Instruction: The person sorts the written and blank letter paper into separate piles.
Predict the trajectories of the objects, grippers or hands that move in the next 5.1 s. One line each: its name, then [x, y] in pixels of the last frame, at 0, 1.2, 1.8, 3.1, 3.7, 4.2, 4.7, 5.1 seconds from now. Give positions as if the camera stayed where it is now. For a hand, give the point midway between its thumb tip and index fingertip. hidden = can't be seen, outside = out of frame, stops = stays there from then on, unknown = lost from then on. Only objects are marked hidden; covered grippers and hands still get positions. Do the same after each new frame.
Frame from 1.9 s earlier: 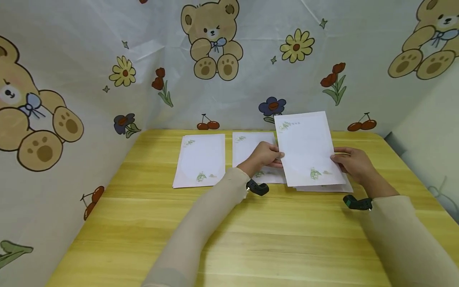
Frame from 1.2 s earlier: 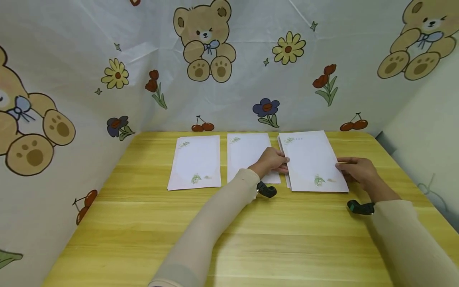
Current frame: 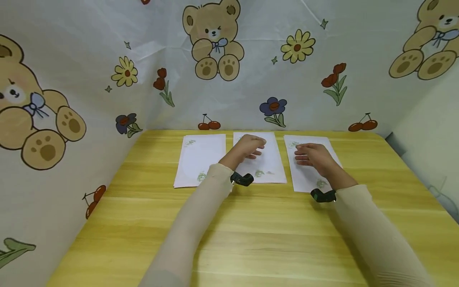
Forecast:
blank floral letter sheet: [260, 159] [260, 159] [253, 156] [247, 146] [230, 146] [211, 148] [200, 153] [200, 156]
left hand: [269, 141] [239, 146] [238, 147] [228, 145] [214, 144] [195, 145] [184, 151] [183, 154]
right hand: [303, 147] [285, 146] [282, 146] [273, 142] [257, 142] [240, 144] [228, 148] [225, 153]

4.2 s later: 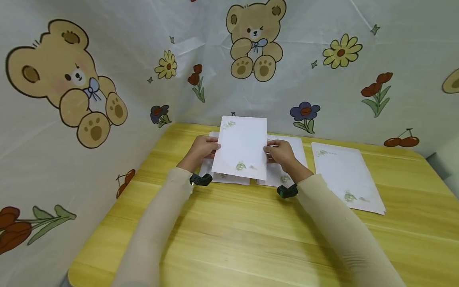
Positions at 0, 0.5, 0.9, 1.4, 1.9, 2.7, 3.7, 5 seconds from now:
blank floral letter sheet: [241, 147] [229, 151] [227, 154] stops
written floral letter sheet: [281, 160] [281, 160] [281, 160] [281, 160] [281, 160] [281, 160] [296, 160] [333, 157]
left hand: [223, 143] [211, 147] [210, 150] [209, 148] [210, 143] [260, 150] [263, 149] [303, 155]
right hand: [268, 146] [255, 149] [252, 153] [261, 152] [288, 155] [320, 161] [312, 159] [356, 159]

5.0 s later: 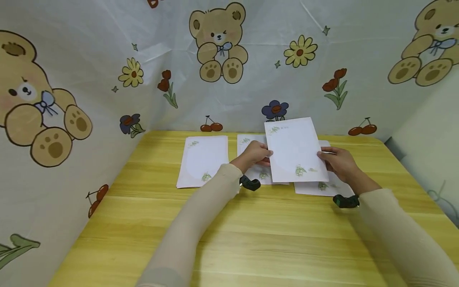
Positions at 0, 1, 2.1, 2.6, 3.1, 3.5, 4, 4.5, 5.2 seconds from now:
written floral letter sheet: [296, 151] [318, 163] stops
blank floral letter sheet: [258, 165] [258, 165] [258, 165] [258, 165] [258, 165] [257, 154] [258, 149] [256, 142] [236, 144]
left hand: [275, 152] [296, 159] [252, 142] [245, 144] [245, 147] [244, 147] [241, 146] [233, 144] [217, 146]
right hand: [323, 150] [347, 164] [316, 149] [291, 152] [288, 150] [287, 148] [283, 153] [280, 149] [262, 150]

